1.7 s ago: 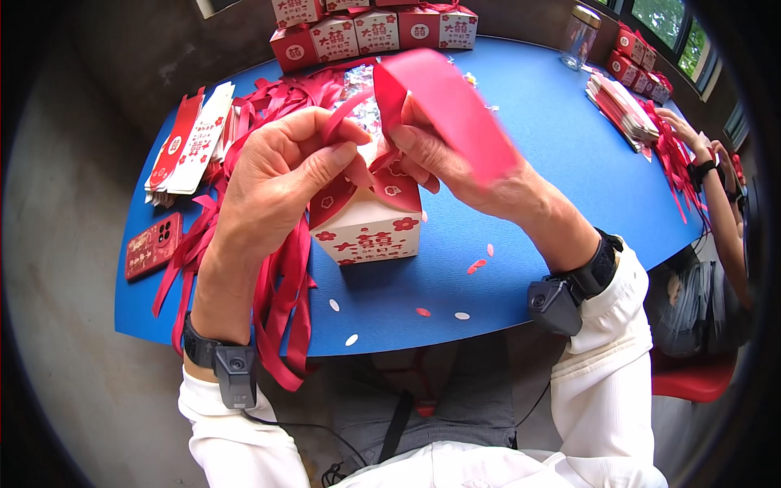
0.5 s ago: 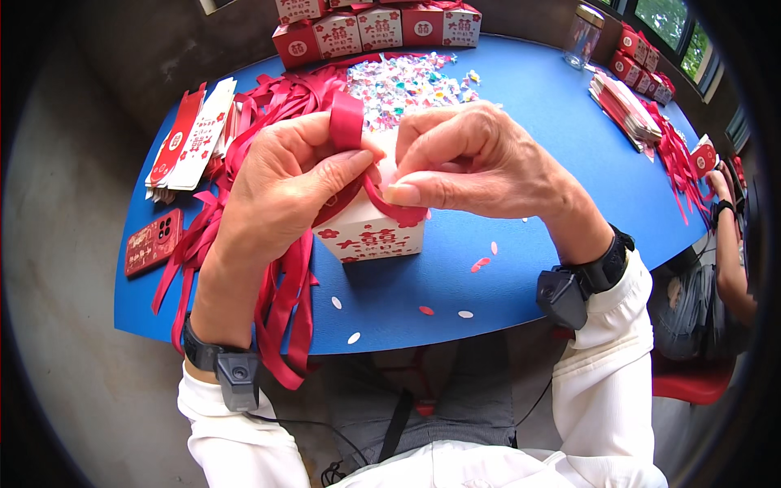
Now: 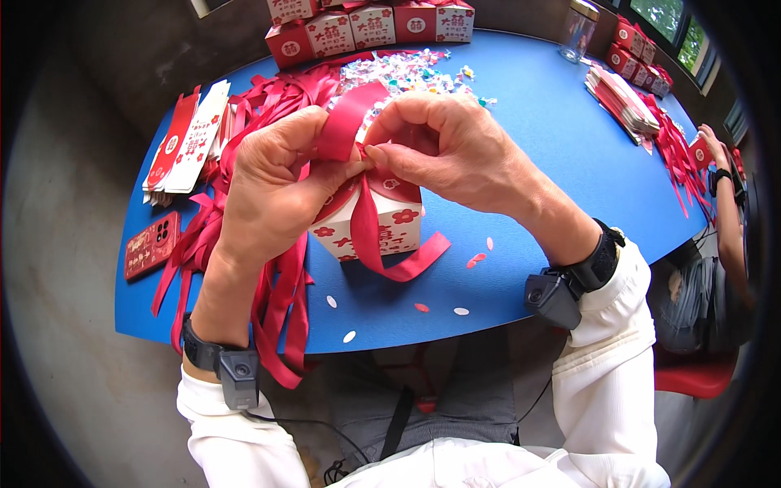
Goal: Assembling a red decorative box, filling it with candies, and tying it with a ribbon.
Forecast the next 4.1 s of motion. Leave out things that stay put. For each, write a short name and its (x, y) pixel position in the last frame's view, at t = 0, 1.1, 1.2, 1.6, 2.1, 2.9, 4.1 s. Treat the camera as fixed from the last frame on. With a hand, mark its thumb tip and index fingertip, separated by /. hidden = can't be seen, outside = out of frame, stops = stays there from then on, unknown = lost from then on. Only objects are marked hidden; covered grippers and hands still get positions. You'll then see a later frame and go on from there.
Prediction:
left hand: (357, 159)/(365, 139) (342, 156)/(351, 128) (345, 155)/(352, 128) (348, 146)/(347, 131) (346, 153)/(351, 136) (351, 161)/(354, 140) (329, 156)/(329, 143)
right hand: (376, 151)/(372, 145) (372, 161)/(371, 147) (372, 163)/(370, 148) (371, 155)/(362, 150) (374, 150)/(369, 148) (377, 125)/(366, 149) (407, 108)/(399, 166)

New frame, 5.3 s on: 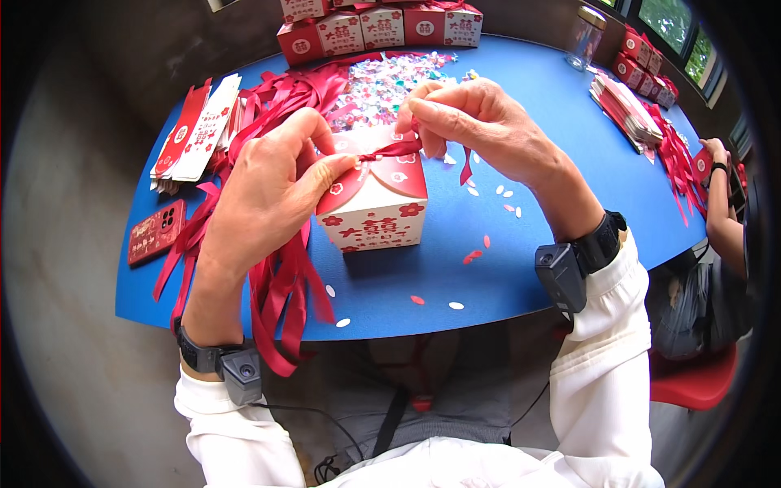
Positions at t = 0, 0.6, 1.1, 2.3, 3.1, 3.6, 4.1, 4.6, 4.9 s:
red satin ribbon: (376, 155) (376, 158) (376, 152) (372, 155) (378, 153) (376, 161) (380, 163) (376, 171) (378, 178)
left hand: (345, 157)/(324, 153) (389, 215)/(347, 140) (393, 211)/(348, 129) (348, 153)/(330, 160) (352, 151)/(332, 158) (355, 152)/(333, 158) (357, 157)/(331, 160) (353, 158)/(333, 165) (334, 148)/(348, 177)
right hand: (413, 108)/(419, 145) (407, 211)/(377, 109) (403, 205)/(381, 102) (455, 83)/(435, 117) (466, 130)/(439, 100) (441, 113)/(411, 111) (421, 113)/(412, 99) (386, 184)/(401, 180) (381, 181)/(413, 172)

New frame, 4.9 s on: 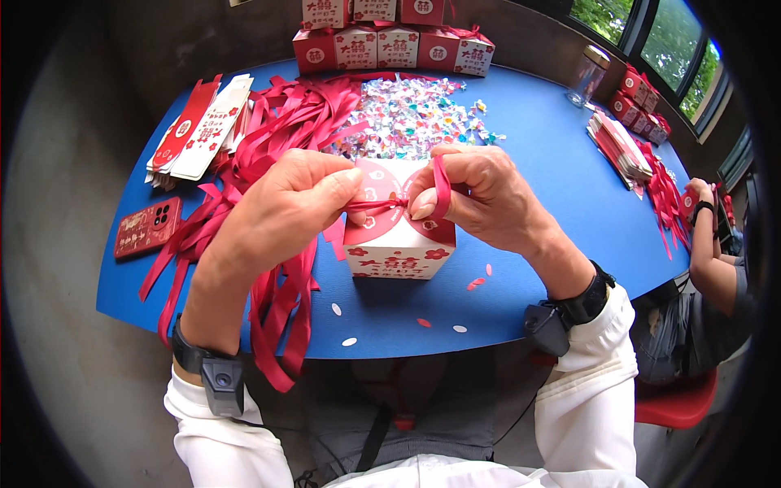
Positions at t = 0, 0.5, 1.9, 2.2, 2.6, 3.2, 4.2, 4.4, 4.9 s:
red and white gift box: (398, 224) (401, 227) (396, 233) (399, 234) (398, 233) (394, 236) stops
left hand: (363, 168)/(371, 198) (355, 201)/(388, 189) (366, 196)/(392, 170) (377, 202)/(401, 171) (371, 198)/(401, 168) (368, 204)/(402, 171) (375, 189)/(400, 175) (388, 195)/(408, 170) (393, 197)/(412, 171)
right hand: (402, 205)/(430, 199) (398, 205)/(439, 198) (386, 211)/(413, 198) (389, 211)/(429, 200) (394, 215)/(418, 199) (387, 214)/(417, 203) (400, 200)/(414, 199) (384, 198)/(419, 200) (387, 198)/(421, 203)

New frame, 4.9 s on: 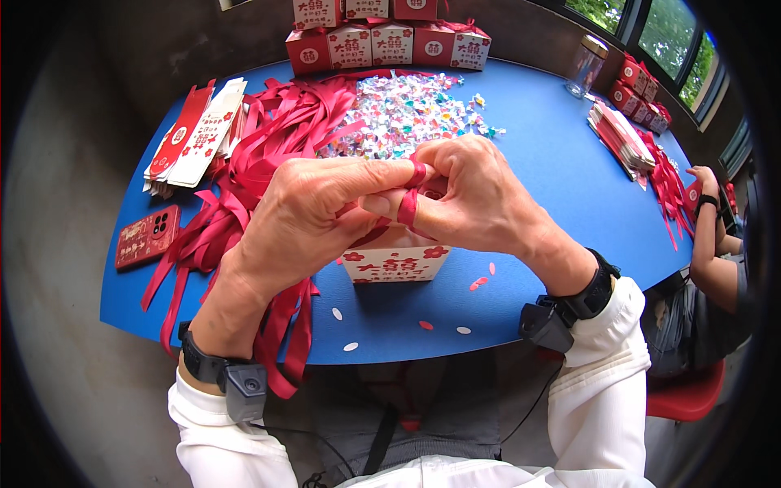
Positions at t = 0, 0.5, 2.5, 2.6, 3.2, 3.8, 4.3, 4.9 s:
red and white gift box: (394, 244) (395, 245) (389, 229) (387, 229) (393, 228) stops
red satin ribbon: (409, 198) (398, 203) (394, 204) (392, 204) (398, 202) stops
left hand: (391, 198)/(410, 170) (379, 205)/(391, 190) (358, 207)/(355, 205) (358, 208)/(355, 205) (360, 218)/(349, 218) (336, 225)/(317, 221) (326, 227)/(310, 223) (331, 218)/(312, 219)
right hand: (385, 198)/(421, 203) (406, 210)/(407, 199) (424, 190)/(420, 184) (424, 188)/(420, 184) (440, 181)/(425, 184) (428, 177)/(417, 183) (429, 176)/(419, 182) (439, 174)/(428, 176)

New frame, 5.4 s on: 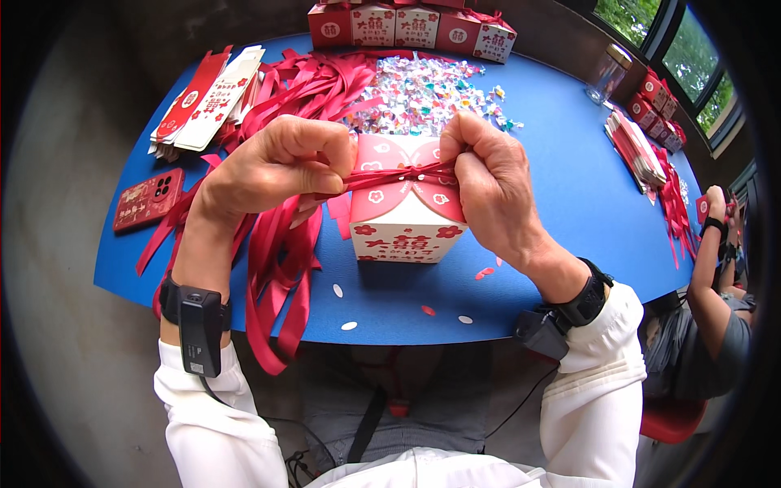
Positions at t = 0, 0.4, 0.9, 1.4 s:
red and white gift box: (405, 204) (406, 202) (411, 198) (407, 177)
red satin ribbon: (408, 173) (404, 164) (410, 163) (409, 151)
left hand: (339, 181)/(321, 184) (342, 164)/(346, 152) (355, 130)/(364, 140) (346, 114)/(349, 144)
right hand: (459, 155)/(446, 156) (449, 167)/(427, 133) (497, 193)/(440, 97) (434, 235)/(422, 134)

